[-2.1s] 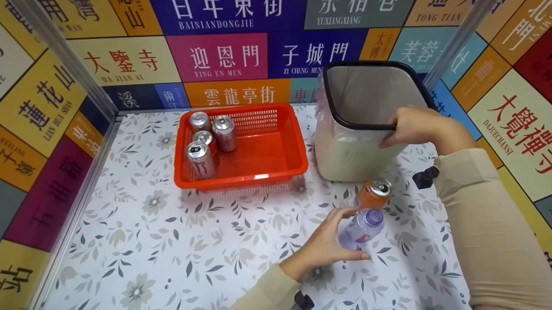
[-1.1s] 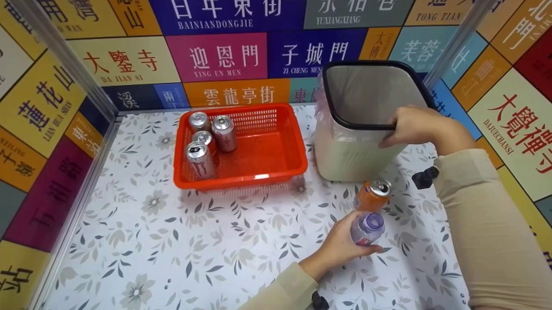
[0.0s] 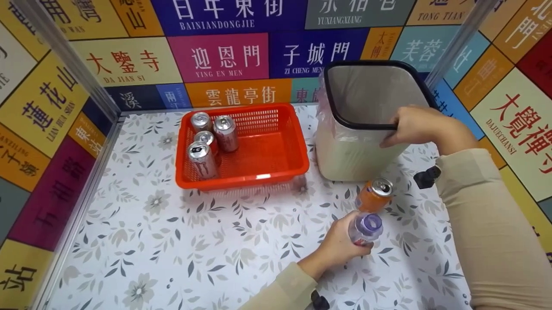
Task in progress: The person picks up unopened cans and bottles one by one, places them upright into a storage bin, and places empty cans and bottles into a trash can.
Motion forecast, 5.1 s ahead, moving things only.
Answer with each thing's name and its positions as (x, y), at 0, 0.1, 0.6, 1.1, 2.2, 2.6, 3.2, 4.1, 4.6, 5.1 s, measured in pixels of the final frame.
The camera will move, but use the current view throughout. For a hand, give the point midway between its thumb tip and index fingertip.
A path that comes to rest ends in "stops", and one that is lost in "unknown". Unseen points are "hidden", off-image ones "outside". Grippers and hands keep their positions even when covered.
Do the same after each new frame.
clear purple plastic bottle: (365, 229) (364, 229) (354, 220) (339, 205) (315, 163) (310, 136) (333, 79) (362, 61) (377, 68) (379, 72)
left hand: (375, 230) (375, 228) (366, 218) (353, 204) (337, 159) (334, 130) (359, 74) (377, 59) (385, 72) (386, 78)

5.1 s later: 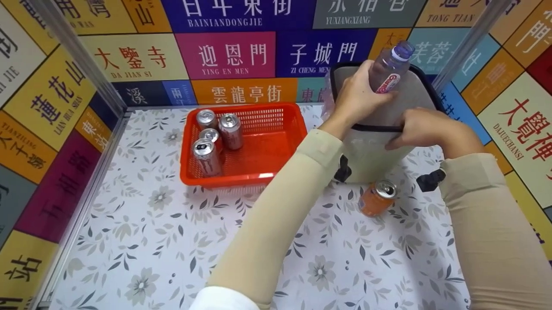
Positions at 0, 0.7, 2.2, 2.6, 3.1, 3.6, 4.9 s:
left hand: (394, 80) (395, 78) (396, 78) (398, 78) (397, 76) (394, 85) (370, 174)

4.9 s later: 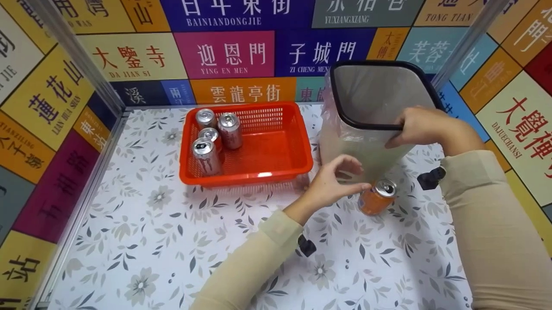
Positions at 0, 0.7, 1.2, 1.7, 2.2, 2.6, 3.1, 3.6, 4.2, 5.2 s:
orange soda can: (377, 196) (377, 196) (377, 195) (379, 194) (384, 192) (387, 195) (387, 203) (365, 202) (357, 192) (354, 122)
left hand: (369, 172) (371, 189) (383, 188) (389, 187) (396, 188) (397, 193) (398, 200) (379, 199) (375, 188) (374, 118)

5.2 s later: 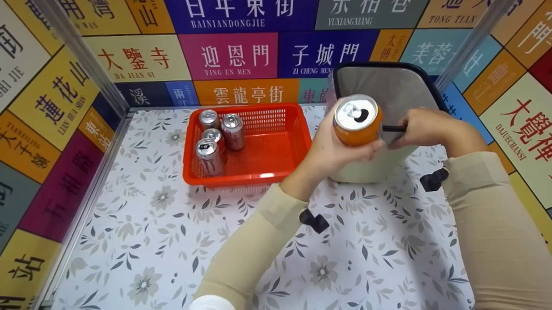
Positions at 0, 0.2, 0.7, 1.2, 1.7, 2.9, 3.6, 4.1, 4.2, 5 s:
orange soda can: (357, 123) (359, 101) (378, 73) (386, 70) (388, 74) (386, 74) (386, 73) hidden hidden hidden
left hand: (377, 119) (378, 95) (393, 66) (397, 67) (397, 73) (400, 70) (399, 68) (400, 70) (400, 70) (397, 74)

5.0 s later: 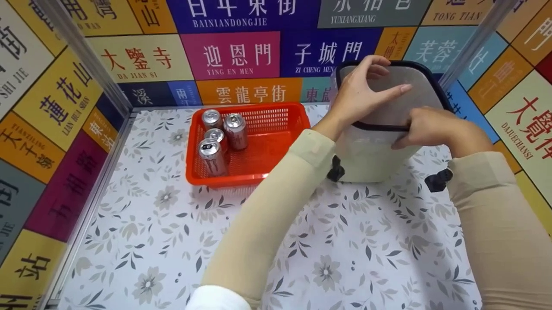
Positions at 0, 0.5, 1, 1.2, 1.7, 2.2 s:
left hand: (401, 73) (366, 90) (317, 127) (286, 137) (213, 156) (179, 178)

